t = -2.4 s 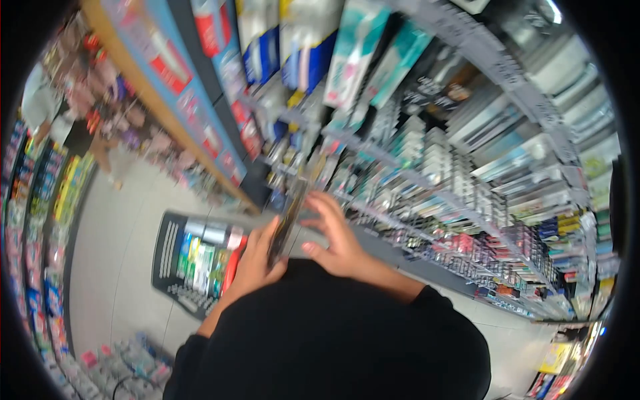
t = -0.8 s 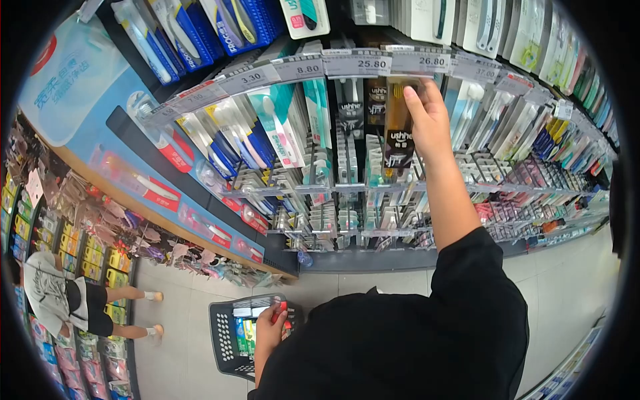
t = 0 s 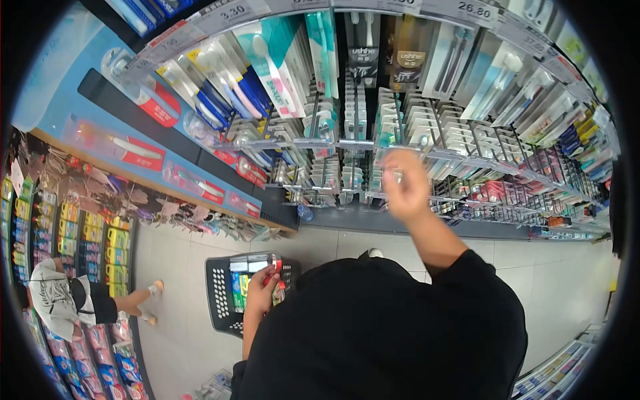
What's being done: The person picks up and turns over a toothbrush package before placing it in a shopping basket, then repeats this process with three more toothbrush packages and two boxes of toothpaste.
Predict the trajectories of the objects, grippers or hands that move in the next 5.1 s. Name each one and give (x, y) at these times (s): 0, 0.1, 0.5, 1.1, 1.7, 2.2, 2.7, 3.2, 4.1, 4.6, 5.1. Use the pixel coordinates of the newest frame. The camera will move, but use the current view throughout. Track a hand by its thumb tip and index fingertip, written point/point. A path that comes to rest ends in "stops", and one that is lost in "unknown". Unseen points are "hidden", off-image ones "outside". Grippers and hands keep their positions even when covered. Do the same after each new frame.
teal and white twin toothbrush package: hidden hidden (359, 155) (363, 164) (352, 210) (289, 237) (259, 249) (244, 265) (267, 277) (269, 275) (273, 267)
left hand: (278, 276)/(274, 267) (278, 277)/(270, 267) (278, 279)/(264, 271) (281, 282)/(268, 275) (286, 281)/(274, 271) (298, 294)/(298, 282) (282, 308)/(279, 295) (272, 319)/(269, 303) (275, 328)/(285, 300) (256, 313)/(281, 294) (286, 306)/(276, 289)
right hand: (382, 175)/(385, 164) (355, 206)/(354, 194) (351, 158)/(367, 142) (356, 156)/(359, 144) (356, 215)/(353, 208) (295, 243)/(288, 231) (273, 281)/(261, 264) (256, 273)/(239, 278) (265, 301)/(262, 284) (271, 296)/(267, 276) (278, 256)/(268, 244)

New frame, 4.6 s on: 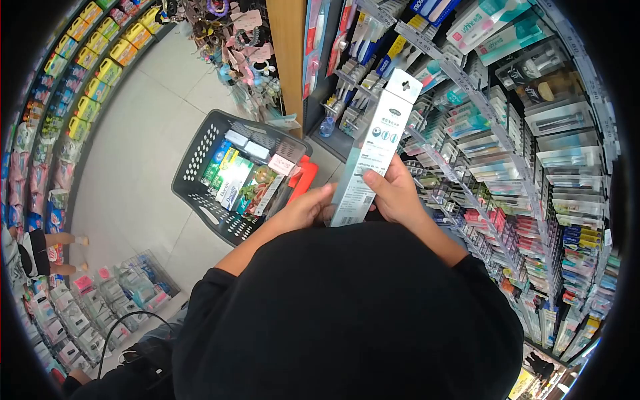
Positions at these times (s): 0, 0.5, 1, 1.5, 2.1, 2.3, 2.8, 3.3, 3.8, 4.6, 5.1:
teal and white twin toothbrush package: (375, 149) (370, 145) (256, 149) (235, 193) hidden hidden hidden hidden hidden hidden hidden
teal and white twin toothbrush package with wide heads: hidden hidden hidden hidden hidden hidden hidden hidden (453, 113) (450, 137) (405, 135)
left hand: (336, 186)/(363, 181) (351, 198)/(342, 173) (264, 155)/(251, 135) (234, 193)/(225, 196) (272, 176)/(269, 178) (301, 162)/(299, 154) (333, 185)/(325, 163) (332, 182)/(325, 163) (332, 182)/(324, 163) (334, 185)/(323, 165) (345, 187)/(341, 161)
right hand: (365, 174)/(361, 150) (398, 136)/(386, 118) (283, 155)/(271, 127) (321, 166)/(318, 155) (368, 150)/(364, 150) (402, 139)/(398, 138) (461, 124)/(461, 122) (449, 91)/(465, 89) (450, 87)/(462, 95) (453, 124)/(461, 132) (408, 126)/(411, 115)

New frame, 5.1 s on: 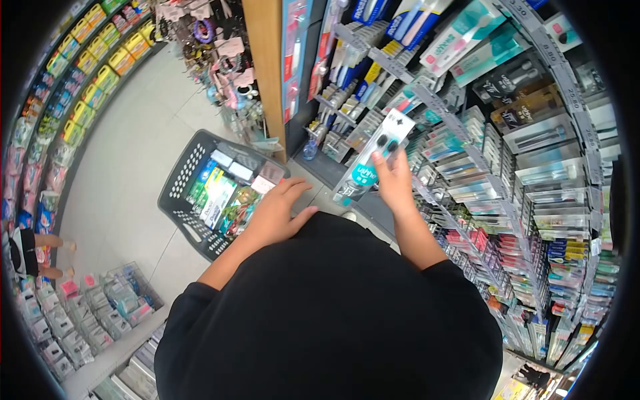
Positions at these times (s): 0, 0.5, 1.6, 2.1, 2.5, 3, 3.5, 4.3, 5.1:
teal and white twin toothbrush package with wide heads: (372, 160) (337, 152) (365, 166) (365, 169) (358, 166) (367, 177) (368, 181) (370, 187) (353, 163)
left hand: (312, 210)/(309, 186) (316, 220)/(317, 208) (319, 225)/(317, 206) (320, 226)/(319, 208) (320, 227)/(320, 208) (321, 229)/(319, 211) (321, 230)/(320, 212) (323, 234)/(321, 214) (312, 220)/(318, 197)
right hand: (375, 152)/(380, 141) (342, 156)/(333, 139) (382, 160)/(378, 132) (382, 163)/(382, 133) (374, 162)/(373, 135) (370, 168)/(373, 138) (372, 175)/(377, 144) (375, 183)/(379, 151) (372, 166)/(361, 122)

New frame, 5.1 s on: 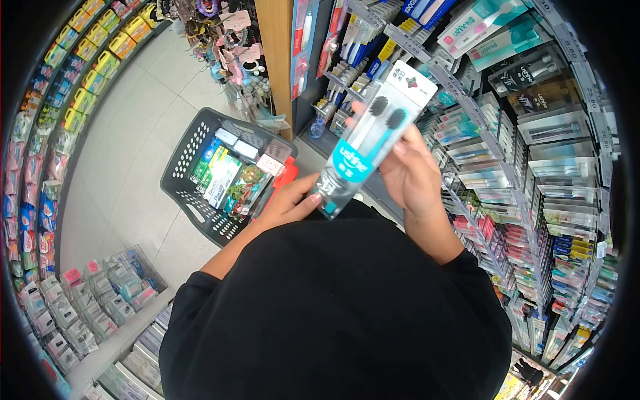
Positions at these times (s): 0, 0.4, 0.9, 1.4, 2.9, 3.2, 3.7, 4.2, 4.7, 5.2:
teal and white twin toothbrush package with wide heads: (370, 140) (352, 146) (347, 148) (396, 149) (457, 121) (459, 123) (455, 122) (450, 112) (460, 105) hidden
gray wheeled shopping basket with red handle: (228, 175) (228, 175) (228, 175) (235, 169) (275, 149) (279, 149) (277, 151) (277, 149) (273, 148) (256, 151)
left hand: (324, 201)/(330, 176) (304, 194)/(332, 195) (309, 190)/(318, 172) (324, 195)/(316, 160) (325, 173)/(323, 170) (328, 174)/(325, 169) (328, 174)/(324, 169) (328, 173)/(325, 166) (326, 173)/(323, 167) (322, 174)/(319, 168)
right hand: (393, 144)/(380, 98) (377, 129)/(372, 116) (390, 118)/(376, 107) (421, 118)/(416, 116) (451, 121)/(466, 113) (451, 121)/(466, 112) (449, 118)/(465, 108) (452, 98)/(464, 95) (445, 109)/(473, 103) (394, 156)/(391, 151)

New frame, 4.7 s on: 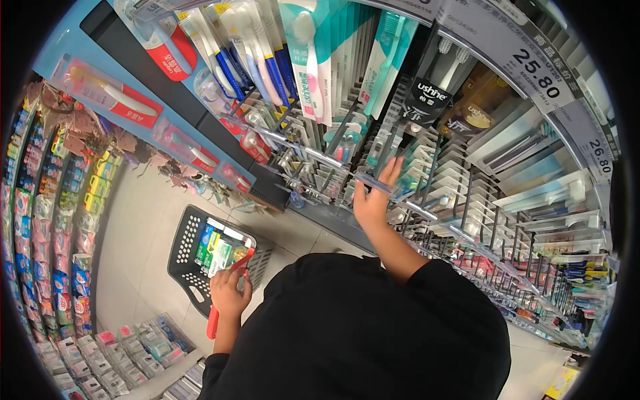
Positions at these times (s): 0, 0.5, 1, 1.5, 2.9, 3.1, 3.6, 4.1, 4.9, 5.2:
gray wheeled shopping basket with red handle: (217, 255) (202, 261) (186, 273) (191, 271) (220, 292) (217, 301) (204, 329) (233, 351) (209, 348) (203, 348)
left hand: (245, 278)/(242, 273) (243, 279)/(239, 275) (227, 304)/(214, 291) (231, 314)/(231, 305) (260, 320)/(256, 315) (267, 330)/(264, 323) (259, 371)/(257, 362) (260, 398)/(261, 386) (201, 388)/(208, 386) (187, 379)/(190, 374)
right hand: (359, 178)/(393, 156) (310, 248)/(308, 243) (239, 291)/(227, 278) (231, 296)/(228, 293) (255, 296)/(249, 294) (263, 305)/(258, 303) (267, 356)/(263, 354) (278, 387)/(279, 381) (217, 396)/(224, 396) (196, 386)/(208, 388)

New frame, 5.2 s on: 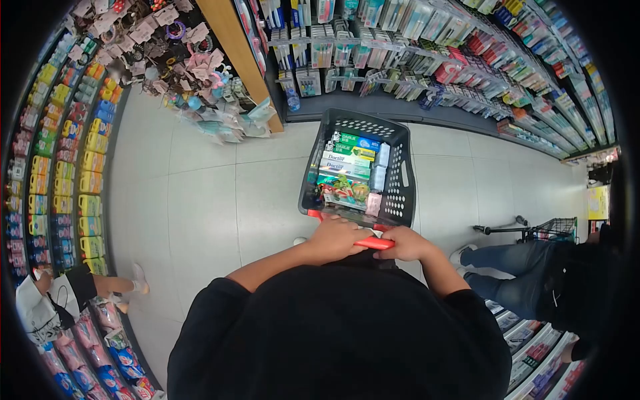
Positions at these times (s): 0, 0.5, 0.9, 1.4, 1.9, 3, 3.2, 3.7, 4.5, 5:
gray wheeled shopping basket with red handle: (357, 171) (377, 169) (412, 156) (450, 147) (479, 137) (519, 134) (526, 139) (533, 144) (540, 131) (545, 126)
left hand: (364, 250)/(362, 239) (349, 214)/(345, 206) (355, 160)/(356, 155) (405, 119)/(401, 106) (453, 108)/(451, 100) (517, 133)/(511, 130) (523, 139)/(517, 135) (535, 143)/(528, 140) (543, 144)/(535, 140) (548, 139)/(540, 136)
right hand: (377, 258)/(386, 251) (354, 243)/(367, 241) (361, 207)/(366, 211) (410, 159)/(408, 167) (455, 139)/(454, 147) (516, 158)/(517, 162) (524, 161)/(525, 164) (529, 163)/(531, 169) (540, 156)/(540, 162) (545, 148)/(545, 154)

